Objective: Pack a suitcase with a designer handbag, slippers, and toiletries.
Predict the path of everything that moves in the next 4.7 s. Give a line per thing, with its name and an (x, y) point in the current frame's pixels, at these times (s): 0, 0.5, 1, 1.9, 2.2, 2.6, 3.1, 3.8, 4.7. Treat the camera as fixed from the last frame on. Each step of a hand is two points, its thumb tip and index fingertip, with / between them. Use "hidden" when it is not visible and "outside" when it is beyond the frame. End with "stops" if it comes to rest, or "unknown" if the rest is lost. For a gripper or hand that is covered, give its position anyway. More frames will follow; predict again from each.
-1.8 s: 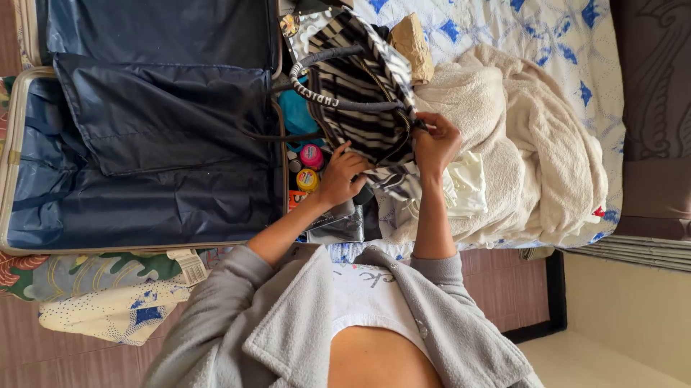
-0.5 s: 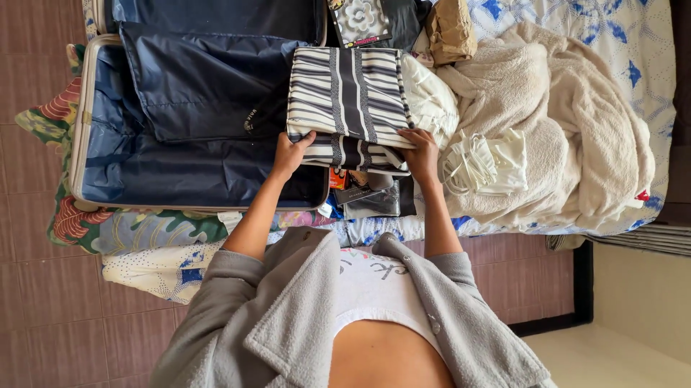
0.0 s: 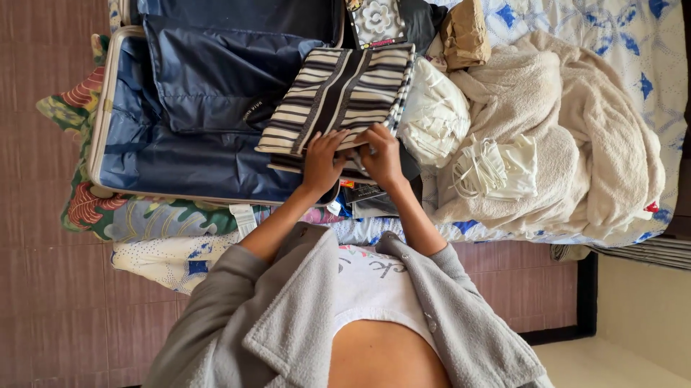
black-and-white striped Dior tote bag: (337, 106) (325, 103) (308, 104) (291, 135) (293, 133) (288, 131) (295, 122) (279, 142) (275, 121)
left hand: (345, 154)/(345, 132) (315, 107)/(308, 101) (300, 119)/(304, 103) (300, 152)/(285, 130) (296, 143)/(283, 125) (288, 144)/(263, 125) (259, 140)/(237, 126) (252, 139)/(217, 109) (287, 121)/(273, 97)
right hand: (367, 145)/(362, 142) (341, 144)/(351, 128) (342, 147)/(324, 133) (315, 144)/(317, 124) (306, 138)/(310, 118) (318, 134)/(328, 112) (336, 103)/(344, 87) (285, 131)/(296, 107) (326, 131)/(336, 108)

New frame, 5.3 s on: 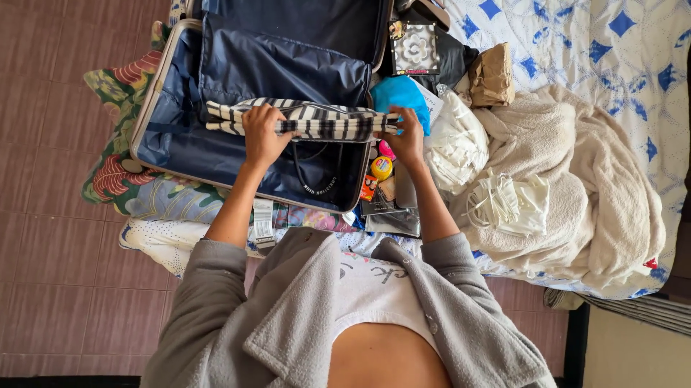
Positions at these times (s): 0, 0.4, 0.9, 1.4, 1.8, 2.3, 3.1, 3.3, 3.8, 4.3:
black-and-white striped Dior tote bag: (304, 122) (290, 115) (292, 115) (272, 115) (255, 120) (258, 138) (303, 157) (327, 150) (360, 131) (344, 126)
left hand: (301, 132)/(282, 120) (371, 134)/(359, 118) (375, 114)/(370, 117) (335, 98)/(324, 102) (329, 116)/(314, 113) (302, 136)/(287, 117) (295, 162)/(294, 149) (330, 150)/(318, 129) (323, 130)/(318, 130) (269, 123)/(271, 149)
right hand: (374, 136)/(396, 100) (365, 138)/(380, 120) (366, 143)/(395, 111) (336, 138)/(340, 129) (333, 125)/(339, 120) (328, 149)/(332, 126) (315, 182)/(309, 138) (333, 152)/(318, 113) (382, 112)/(379, 109) (399, 106)/(395, 104)

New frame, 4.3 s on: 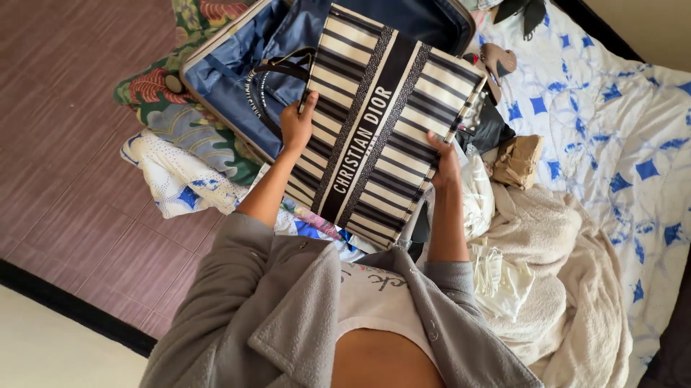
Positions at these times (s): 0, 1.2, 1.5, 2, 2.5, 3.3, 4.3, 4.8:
black-and-white striped Dior tote bag: (378, 129) (307, 112) (309, 113) (308, 120) (308, 135) (308, 127) (309, 118) (300, 140)
left hand: (316, 95)/(305, 120) (324, 130)/(330, 120) (290, 66)/(288, 68) (314, 153)/(327, 138) (331, 143)/(338, 145) (321, 106)/(308, 97) (326, 93)/(319, 85) (321, 108)/(310, 100)
right hand: (433, 133)/(429, 132) (363, 121)/(361, 117) (359, 123)/(361, 110) (385, 141)/(387, 128) (436, 163)/(409, 157) (304, 153)/(311, 157) (330, 125)/(330, 123) (317, 149)/(311, 135)

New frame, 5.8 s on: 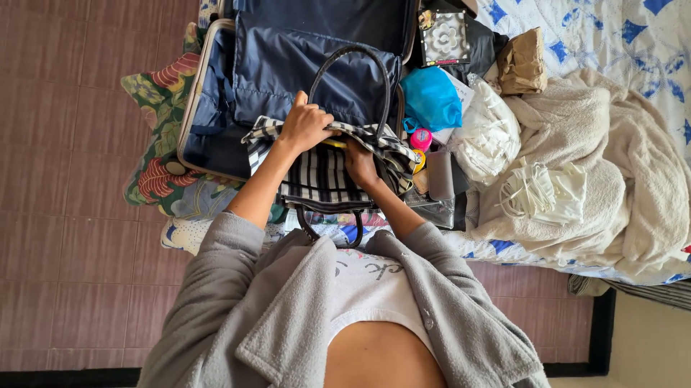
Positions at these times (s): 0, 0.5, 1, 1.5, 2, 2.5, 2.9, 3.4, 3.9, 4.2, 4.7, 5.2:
black-and-white striped Dior tote bag: (329, 162) (323, 160) (337, 134) (438, 129) (514, 130) (498, 125) (459, 124) (360, 129) (302, 140) (294, 130) (272, 103) (264, 95)
yellow booklet with blue passport: (337, 142) (387, 119) (467, 167) (486, 168) (534, 184) (470, 195) stops
small gold and black item: hidden hidden hidden hidden hidden hidden hidden hidden hidden hidden (357, 144) (347, 180)
left hand: (336, 130)/(324, 124) (330, 123)/(318, 116) (322, 106)/(304, 100) (417, 117)/(408, 114) (501, 94)/(489, 92) (497, 83)/(479, 84) (464, 86)/(449, 86) (366, 109)/(357, 105) (306, 100)/(295, 96) (289, 81)/(274, 80) (254, 53)/(231, 56) (227, 44)/(215, 39)
right hand: (348, 147)/(345, 139) (398, 128)/(400, 117) (470, 171)/(484, 161) (473, 183)/(486, 171) (523, 194)/(533, 189) (460, 204)/(473, 191) (519, 162)/(524, 155) (327, 112)/(330, 90) (290, 117)/(290, 101) (303, 107)/(302, 111) (367, 114)/(355, 132) (343, 170)/(342, 168)

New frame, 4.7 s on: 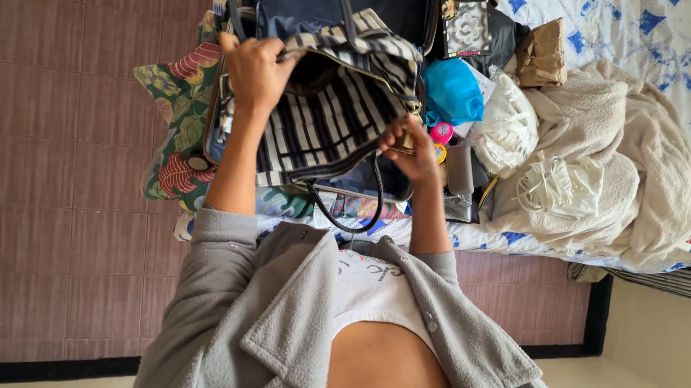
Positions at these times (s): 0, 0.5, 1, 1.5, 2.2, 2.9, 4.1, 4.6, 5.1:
black-and-white striped Dior tote bag: (322, 102) (316, 94) (326, 126) (343, 139) (343, 141) (344, 150) (353, 149) (347, 162) (347, 164)
small gold and black item: (404, 143) (370, 173) hidden hidden hidden hidden hidden hidden hidden
left hand: (308, 51)/(283, 53) (284, 41)/(272, 36) (334, 73)/(318, 66) (353, 114)/(344, 94) (349, 117)/(338, 97) (353, 126)/(344, 109) (398, 119)/(397, 113) (420, 141)/(416, 147) (401, 152)/(405, 166)
right hand: (415, 113)/(402, 132) (367, 163)/(365, 161) (406, 140)/(390, 137) (385, 130)/(392, 126) (363, 127)/(375, 126) (314, 144)/(318, 147) (443, 133)/(443, 139) (425, 141)/(430, 137) (408, 164)/(412, 154)

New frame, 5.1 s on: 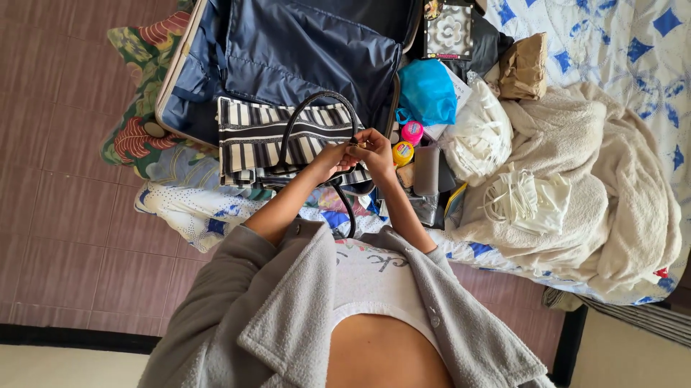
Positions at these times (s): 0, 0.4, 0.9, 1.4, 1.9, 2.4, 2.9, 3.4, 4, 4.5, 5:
black-and-white striped Dior tote bag: (292, 142) (294, 144) (298, 140) (313, 115) (331, 131) (336, 131) (331, 134) (337, 133) stops
left hand: (353, 139)/(356, 154) (346, 171)/(344, 160) (324, 145)/(339, 138) (323, 87)/(329, 84) (397, 119)/(387, 123) (360, 112)/(373, 110) (335, 112)/(338, 110) (350, 114)/(355, 110) (381, 161)/(387, 161) (354, 115)/(350, 103) (354, 107)/(356, 115)
right hand: (350, 147)/(355, 137) (376, 140)/(381, 133) (388, 155)/(391, 147) (398, 137)/(403, 129) (403, 124)/(413, 120) (366, 126)/(366, 125) (404, 127)/(405, 113) (383, 140)/(383, 131) (412, 128)/(400, 118) (450, 138)/(441, 136) (445, 137)/(443, 129)

